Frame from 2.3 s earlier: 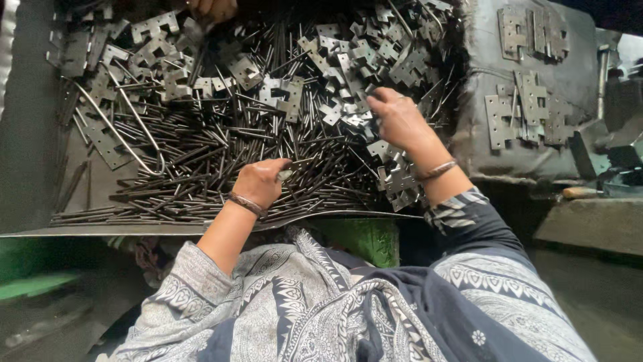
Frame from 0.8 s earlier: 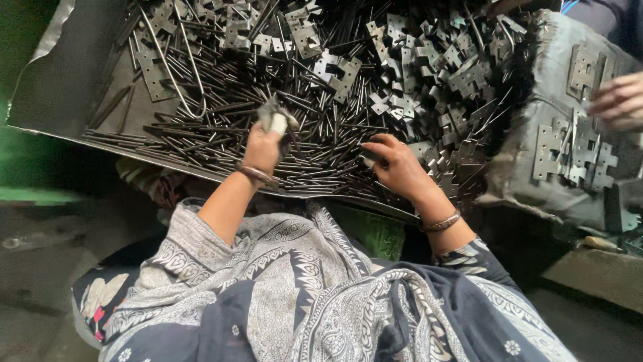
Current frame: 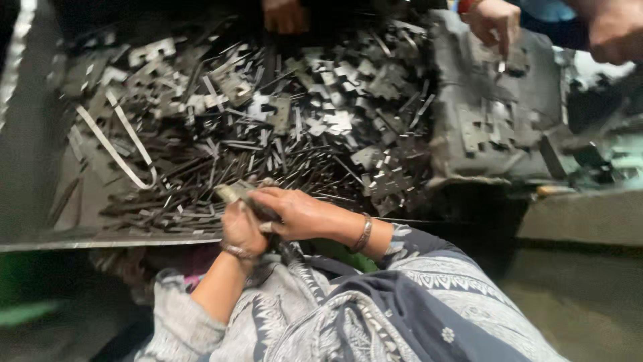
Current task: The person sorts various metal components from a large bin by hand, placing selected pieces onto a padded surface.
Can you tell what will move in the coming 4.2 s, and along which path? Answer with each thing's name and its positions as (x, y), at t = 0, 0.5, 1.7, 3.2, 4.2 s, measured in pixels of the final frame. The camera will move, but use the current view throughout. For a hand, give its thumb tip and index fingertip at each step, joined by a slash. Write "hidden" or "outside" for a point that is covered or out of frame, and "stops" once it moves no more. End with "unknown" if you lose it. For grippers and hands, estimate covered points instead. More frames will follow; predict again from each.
U-shaped metal wire tool: (121, 146) (121, 146) (121, 146) (121, 146) (50, 102)
notched steel hinge plate: (244, 198) (412, 102) (448, 107) hidden hidden
left hand: (237, 194)/(255, 183) (245, 211)/(249, 195) (228, 232)/(233, 218) (133, 252)/(143, 235) (23, 233)/(12, 224)
right hand: (265, 224)/(253, 185) (420, 121)/(422, 100) (436, 124)/(456, 116) (158, 142)/(153, 122) (130, 137)/(116, 116)

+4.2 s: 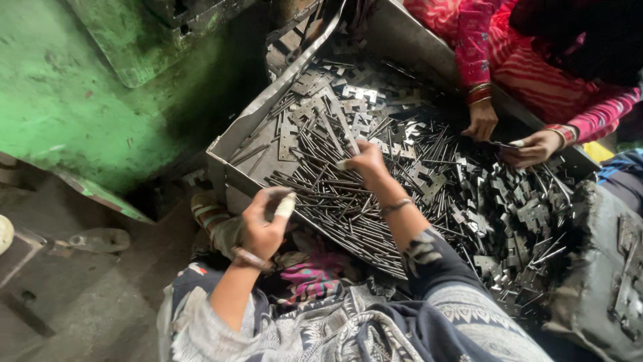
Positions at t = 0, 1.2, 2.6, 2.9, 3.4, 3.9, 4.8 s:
U-shaped metal wire tool: (340, 126) (380, 121) (370, 143) (336, 134) (417, 223) (364, 161) (418, 217)
left hand: (290, 202)/(288, 191) (316, 179)/(315, 167) (316, 180)/(313, 170) (313, 180)/(310, 169) (310, 177)/(306, 167) (308, 181)/(308, 177) (315, 185)/(313, 179)
right hand: (345, 166)/(346, 148) (389, 142)/(400, 118) (376, 170)/(389, 132) (353, 164)/(357, 125) (444, 264)/(443, 220) (383, 194)/(394, 154) (456, 251)/(439, 209)

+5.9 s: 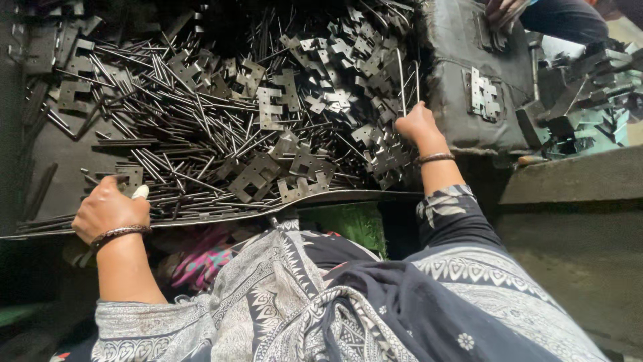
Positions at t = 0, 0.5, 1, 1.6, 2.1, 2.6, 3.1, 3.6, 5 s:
U-shaped metal wire tool: (409, 85) (406, 104) (411, 91) (383, 130) (301, 116) (63, 164) stops
notched steel hinge plate: (255, 177) (255, 177) (255, 177) (255, 177) (255, 177) (238, 186) (241, 191) (108, 169) (257, 188)
notched steel hinge plate: hidden hidden hidden hidden hidden hidden (335, 119) (316, 148) (259, 194)
left hand: (140, 196)/(118, 188) (147, 194)/(118, 188) (146, 189)/(120, 182) (144, 191)/(116, 181) (137, 190)/(131, 171) (220, 206)/(213, 178) (221, 199)/(223, 191) (152, 191)/(56, 151) (259, 178)/(280, 165)
right hand: (408, 119)/(430, 101) (394, 144)/(428, 120) (403, 113)/(415, 114) (394, 174)/(402, 153) (310, 159)/(313, 119) (310, 146)/(302, 110) (339, 113)/(339, 116) (325, 152)/(321, 146) (300, 203)/(278, 212)

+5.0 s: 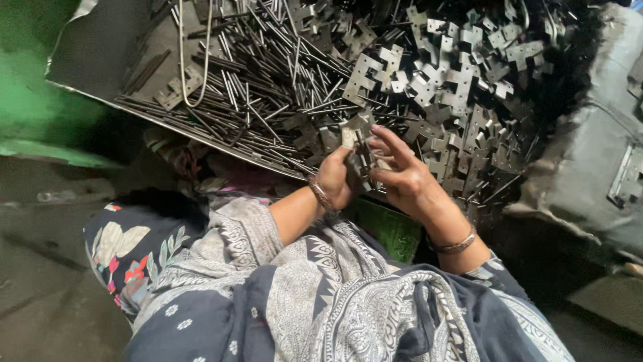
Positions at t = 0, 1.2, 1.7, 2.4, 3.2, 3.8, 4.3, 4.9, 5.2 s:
notched steel hinge plate: (357, 149) (629, 164) (629, 164) (629, 164) hidden hidden hidden hidden hidden
notched steel hinge plate: (366, 153) (642, 168) (642, 168) (642, 168) hidden hidden hidden hidden hidden
notched steel hinge plate: hidden hidden (292, 78) (286, 107) (500, 124) (616, 154) stops
notched steel hinge plate: hidden hidden (446, 145) (438, 118) (507, 112) outside stops
notched steel hinge plate: hidden hidden hidden hidden hidden (373, 125) (331, 68) (331, 117) (334, 107)
notched steel hinge plate: hidden hidden hidden hidden hidden hidden hidden (449, 133) (469, 102)
left hand: (353, 142)/(377, 140) (354, 144)/(355, 136) (302, 76)/(305, 65) (275, 77)/(292, 76) (364, 138)/(351, 118) (360, 138)/(372, 124) (320, 108)/(313, 70) (337, 125)/(328, 106) (317, 120)/(324, 109)
right hand: (389, 181)/(369, 178) (438, 161)/(456, 129) (447, 152)/(456, 136) (441, 128)/(448, 96) (508, 140)/(504, 116) (507, 141)/(528, 121) (421, 144)/(428, 119) (467, 117)/(455, 116) (468, 130)/(472, 103)

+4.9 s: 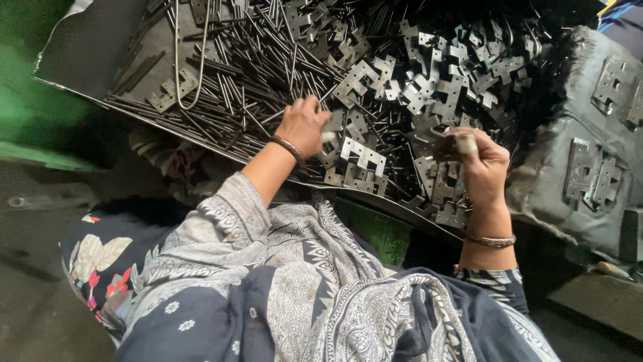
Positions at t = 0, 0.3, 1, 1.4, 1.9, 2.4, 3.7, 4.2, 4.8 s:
notched steel hinge plate: (330, 126) (332, 116) (405, 135) (614, 185) (581, 168) hidden hidden hidden hidden
notched steel hinge plate: (442, 146) (461, 118) (417, 139) (624, 188) (607, 178) hidden hidden hidden hidden
notched steel hinge plate: hidden hidden hidden hidden hidden (377, 144) (308, 116) (337, 142) (502, 115)
left hand: (335, 133)/(327, 115) (315, 128)/(322, 117) (383, 153)/(388, 140) (360, 151)/(356, 129) (369, 166)/(395, 139) (381, 154)/(381, 134) (318, 122)/(320, 111) (337, 125)/(357, 117) (331, 161)/(355, 141)
right hand: (460, 132)/(448, 131) (459, 144)/(464, 120) (421, 161)/(427, 129) (591, 192)/(619, 163) (441, 142)/(459, 118) (450, 132)/(464, 117) (429, 165)/(425, 154) (410, 128)/(419, 92) (496, 143)/(513, 115)

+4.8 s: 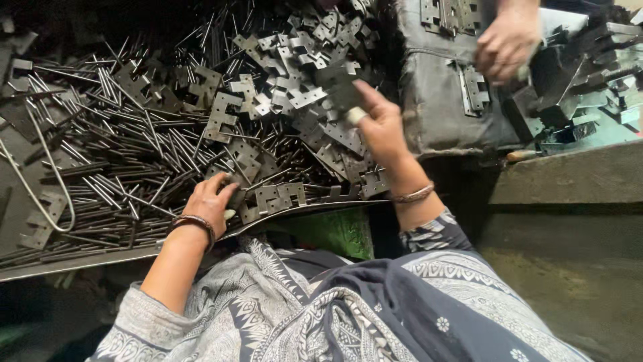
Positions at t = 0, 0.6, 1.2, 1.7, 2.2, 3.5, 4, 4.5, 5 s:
notched steel hinge plate: (340, 88) (443, 95) (443, 95) (443, 95) (443, 95) hidden hidden hidden hidden
notched steel hinge plate: hidden (233, 166) (146, 176) (104, 222) (206, 176) (245, 183) (423, 76) (451, 96) (451, 96)
notched steel hinge plate: hidden hidden hidden hidden hidden hidden hidden (234, 179) (181, 146)
left hand: (225, 208)/(236, 177) (226, 179)/(232, 165) (128, 140)/(154, 129) (100, 217)/(122, 163) (202, 173)/(207, 169) (239, 179)/(256, 164) (256, 199)/(239, 181) (251, 184)/(245, 172) (157, 170)/(138, 170)
right hand: (353, 114)/(352, 82) (363, 121)/(371, 90) (304, 138)/(299, 119) (281, 189)/(252, 171) (251, 169)/(243, 147) (259, 199)/(248, 155) (426, 77)/(426, 62) (351, 141)/(355, 113) (361, 92)/(355, 87)

